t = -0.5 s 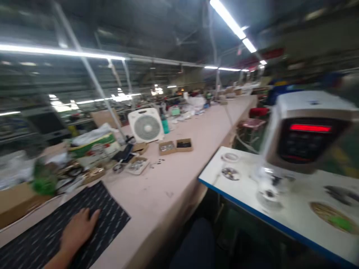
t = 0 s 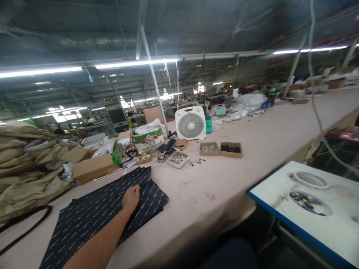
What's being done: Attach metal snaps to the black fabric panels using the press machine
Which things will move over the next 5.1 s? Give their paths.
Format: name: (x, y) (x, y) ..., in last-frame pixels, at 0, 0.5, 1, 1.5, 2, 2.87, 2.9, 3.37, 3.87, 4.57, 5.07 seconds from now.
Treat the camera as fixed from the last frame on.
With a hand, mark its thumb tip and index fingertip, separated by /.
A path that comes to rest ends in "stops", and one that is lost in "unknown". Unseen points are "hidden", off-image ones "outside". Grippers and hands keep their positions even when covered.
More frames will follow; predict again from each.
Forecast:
black printed fabric panel: (101, 217) (106, 235) (165, 244) (201, 263) (192, 268) (187, 259) (187, 258) (187, 247) (186, 233) (213, 208) hidden
left hand: (137, 187)/(139, 187) (152, 215)/(156, 208) (176, 211)/(170, 184) (196, 221)/(200, 225) (190, 241)/(194, 239) (199, 241)/(203, 239) (198, 240)/(203, 239) (196, 230)/(201, 230) (198, 218)/(202, 220) (206, 219)/(201, 222) unknown

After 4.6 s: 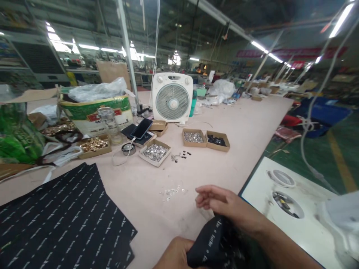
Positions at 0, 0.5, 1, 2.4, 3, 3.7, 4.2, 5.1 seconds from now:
black printed fabric panel: (219, 245) hidden hidden hidden hidden outside outside outside
small dark metal snap: hidden (176, 159) (189, 174) outside outside hidden hidden hidden
right hand: (203, 207)/(194, 193) (178, 161)/(177, 163) (190, 175)/(191, 177) outside outside outside outside outside

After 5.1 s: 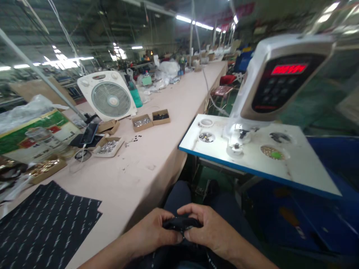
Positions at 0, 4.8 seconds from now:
right hand: (188, 235)/(178, 215) (250, 136)/(246, 137)

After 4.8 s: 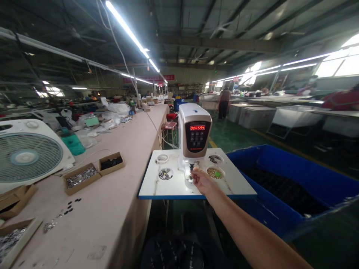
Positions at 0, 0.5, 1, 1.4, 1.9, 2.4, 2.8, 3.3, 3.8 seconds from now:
black printed fabric panel: hidden hidden (184, 253) (200, 247) (200, 216) (198, 215) (199, 206) (198, 201) (197, 201)
right hand: (194, 167)/(192, 168) (193, 167)/(192, 168) outside/(175, 241) (201, 231)/(205, 233) (200, 187)/(198, 186) (198, 186)/(201, 191) (193, 174)/(195, 178) (191, 171)/(193, 175) (193, 171)/(192, 172)

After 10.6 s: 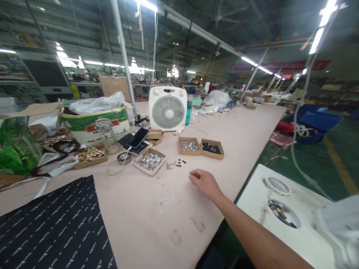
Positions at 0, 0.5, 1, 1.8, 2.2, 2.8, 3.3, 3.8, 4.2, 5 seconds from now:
small dark metal snap: (185, 162) (184, 161) (212, 222) hidden hidden hidden hidden hidden hidden hidden
right hand: (191, 176)/(189, 176) (187, 161)/(185, 163) (210, 221)/(214, 221) outside unknown

